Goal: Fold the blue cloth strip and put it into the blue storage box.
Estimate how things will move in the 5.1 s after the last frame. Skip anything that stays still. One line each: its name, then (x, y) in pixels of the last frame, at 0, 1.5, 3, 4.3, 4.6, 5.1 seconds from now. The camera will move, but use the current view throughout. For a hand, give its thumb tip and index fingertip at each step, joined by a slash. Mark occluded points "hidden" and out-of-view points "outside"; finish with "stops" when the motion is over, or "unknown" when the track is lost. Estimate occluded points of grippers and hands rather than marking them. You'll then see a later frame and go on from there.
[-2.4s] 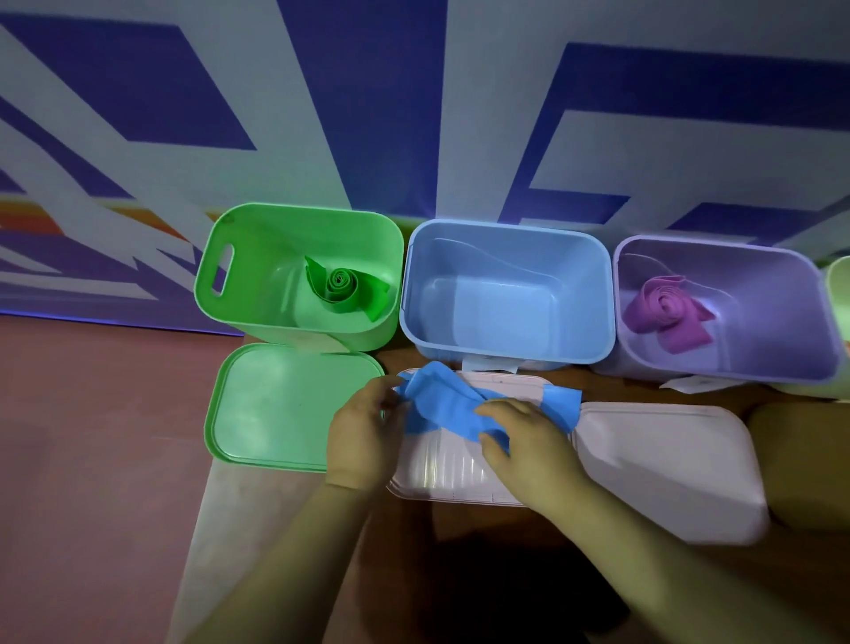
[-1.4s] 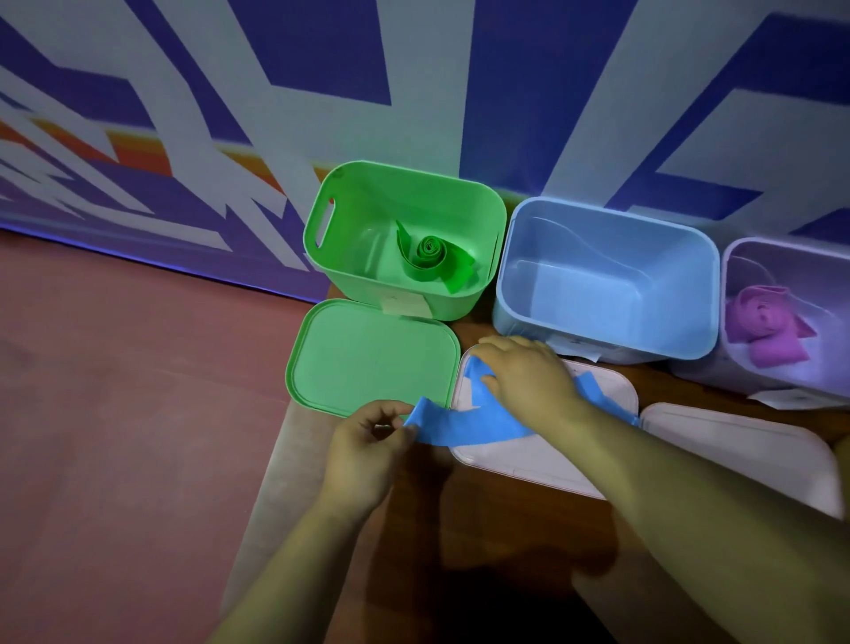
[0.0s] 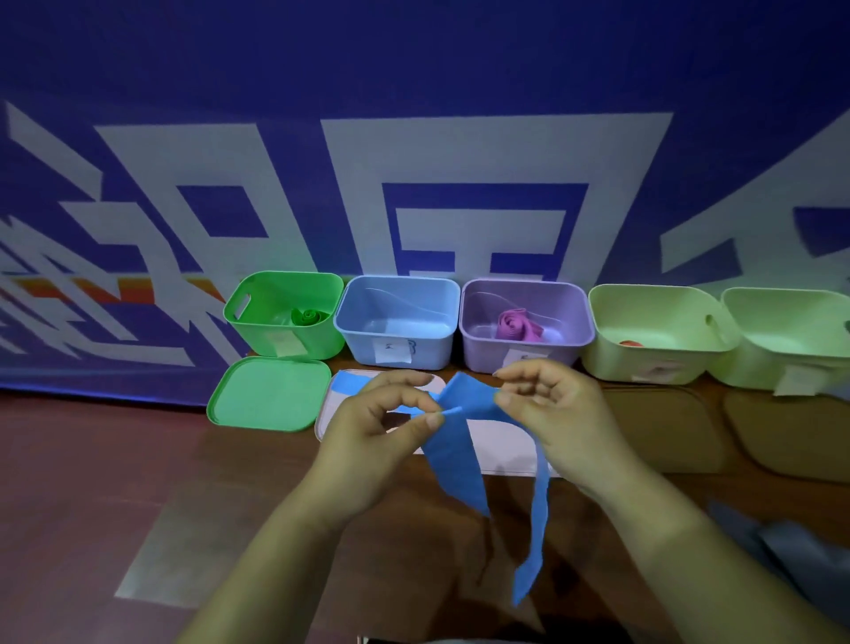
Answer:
blue cloth strip: (465, 432) (478, 474) (441, 426) (285, 422) stops
left hand: (438, 416)/(439, 416) (466, 434)/(468, 433) (442, 388)/(437, 366) (271, 387)/(270, 385) (272, 386)/(270, 384) (280, 387)/(280, 384)
right hand: (498, 396)/(498, 378) (501, 411)/(495, 405) (458, 400)/(458, 386) (335, 375)/(333, 362) (341, 384)/(343, 371) (345, 378)/(347, 381)

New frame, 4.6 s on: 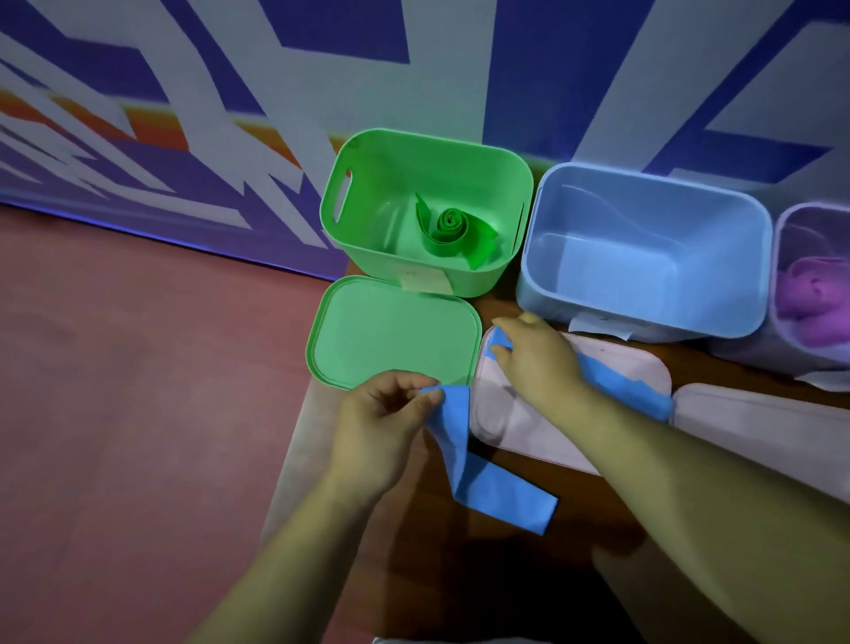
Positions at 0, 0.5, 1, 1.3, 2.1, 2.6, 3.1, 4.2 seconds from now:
blue cloth strip: (470, 471) (477, 474) (554, 496) (704, 625) outside outside hidden hidden
left hand: (434, 393)/(433, 393) (449, 399)/(451, 400) (547, 456)/(552, 454) (716, 605)/(732, 599) unknown
right hand: (501, 349)/(499, 321) (512, 345)/(514, 349) (601, 396)/(599, 394) (763, 527)/(783, 542) unknown

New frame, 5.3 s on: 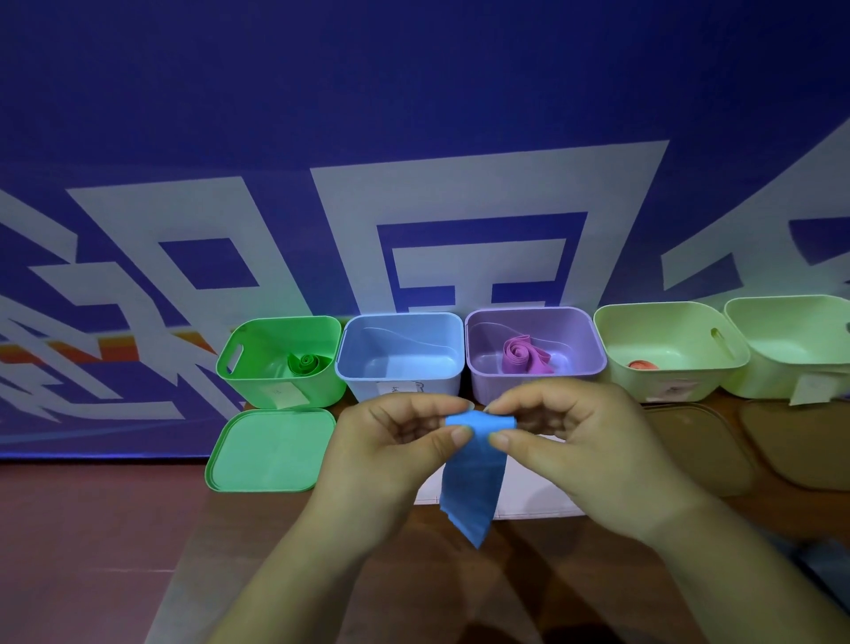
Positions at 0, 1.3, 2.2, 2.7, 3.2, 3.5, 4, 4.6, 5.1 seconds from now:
blue cloth strip: (474, 467) (483, 466) (513, 466) (604, 494) (704, 534) (729, 543) (744, 530) (752, 507) (753, 542)
left hand: (464, 435)/(472, 412) (466, 427)/(472, 404) (502, 435)/(500, 394) (580, 455)/(591, 417) (665, 482)/(679, 436) (669, 474)/(688, 448) (711, 474)/(706, 438) (728, 482)/(743, 439) (718, 477)/(730, 438)
right hand: (492, 439)/(488, 411) (487, 420)/(489, 395) (526, 427)/(524, 391) (610, 436)/(607, 423) (702, 471)/(707, 452) (736, 493)/(727, 448) (763, 483)/(760, 444) (763, 465)/(762, 440) (766, 481)/(756, 443)

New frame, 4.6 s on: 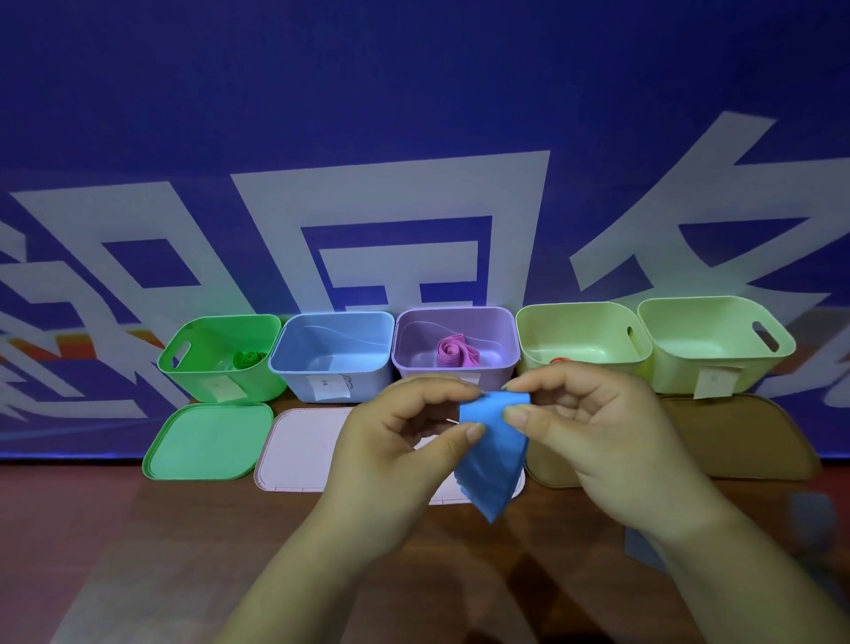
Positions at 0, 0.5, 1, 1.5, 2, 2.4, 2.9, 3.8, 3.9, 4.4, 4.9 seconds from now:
blue cloth strip: (490, 449) (490, 478) (504, 455) (515, 447) (518, 441) (521, 419) (525, 421) (520, 408) stops
left hand: (479, 430)/(480, 391) (482, 428)/(481, 393) (496, 429)/(492, 387) (517, 417)/(502, 374) (506, 398)/(503, 362) (513, 393)/(508, 357) (521, 389)/(513, 348) (517, 386)/(504, 345) (513, 387)/(505, 344) (517, 387)/(508, 347) (521, 379)/(510, 345)
right hand: (509, 416)/(509, 395) (506, 428)/(505, 398) (514, 428)/(516, 391) (532, 406)/(524, 380) (533, 414)/(530, 367) (528, 405)/(533, 361) (532, 373)/(529, 355) (534, 385)/(529, 349) (528, 377)/(528, 351) (538, 380)/(533, 343) (535, 387)/(532, 347)

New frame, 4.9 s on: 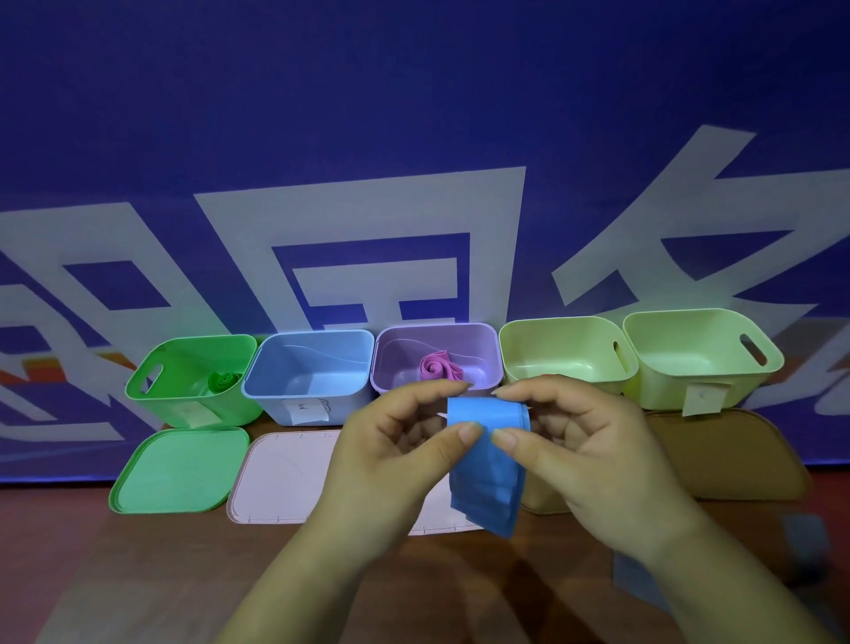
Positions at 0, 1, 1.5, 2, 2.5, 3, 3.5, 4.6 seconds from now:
blue cloth strip: (487, 461) (487, 453) (487, 451) (484, 451) (489, 455) (482, 452) (488, 452) (488, 442)
left hand: (484, 430)/(473, 390) (475, 438)/(468, 390) (477, 446)/(467, 388) (466, 436)/(463, 388) (476, 446)/(468, 381) (466, 435)/(459, 390) (477, 450)/(465, 381) (475, 453)/(463, 385)

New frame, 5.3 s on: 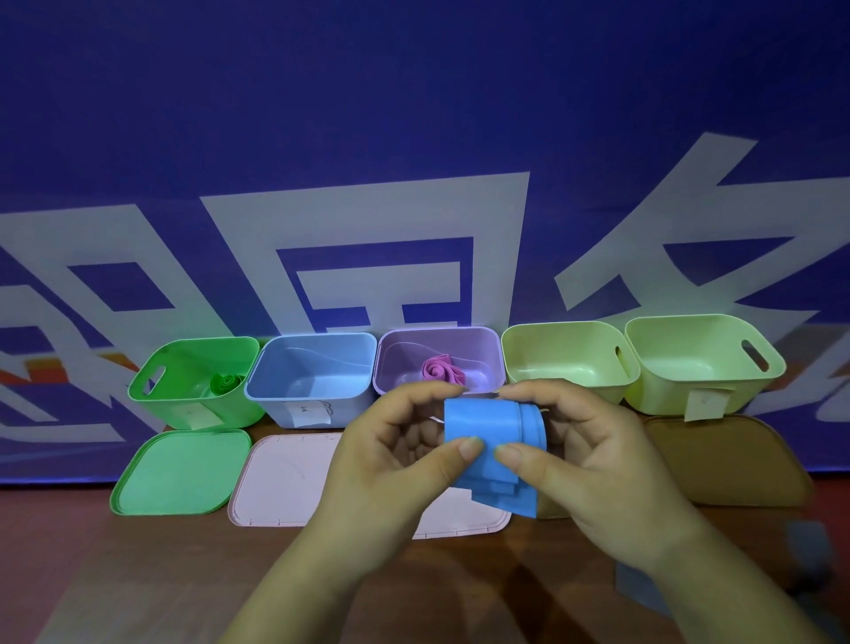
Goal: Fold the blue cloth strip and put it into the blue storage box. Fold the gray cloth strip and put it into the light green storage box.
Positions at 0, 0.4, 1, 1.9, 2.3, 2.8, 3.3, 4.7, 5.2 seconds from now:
blue cloth strip: (495, 445) (498, 449) (493, 441) (453, 439) (344, 419) (274, 358) (320, 385) (336, 376) hidden
gray cloth strip: (640, 586) (640, 586) (640, 586) (640, 586) (640, 586) (640, 586) (640, 586) (640, 586) (782, 554)
left hand: (476, 447)/(465, 393) (480, 455)/(469, 391) (475, 450)/(462, 393) (433, 440)/(427, 403) (338, 423)/(332, 400) (283, 362)/(286, 347) (319, 386)/(326, 385) (491, 540)/(498, 489) (646, 585)/(646, 534)
right hand: (505, 454)/(499, 395) (512, 437)/(500, 397) (508, 446)/(498, 391) (469, 435)/(463, 394) (368, 428)/(368, 395) (322, 387)/(337, 362) (338, 393)/(359, 381) (578, 572)/(610, 537) (752, 627)/(752, 585)

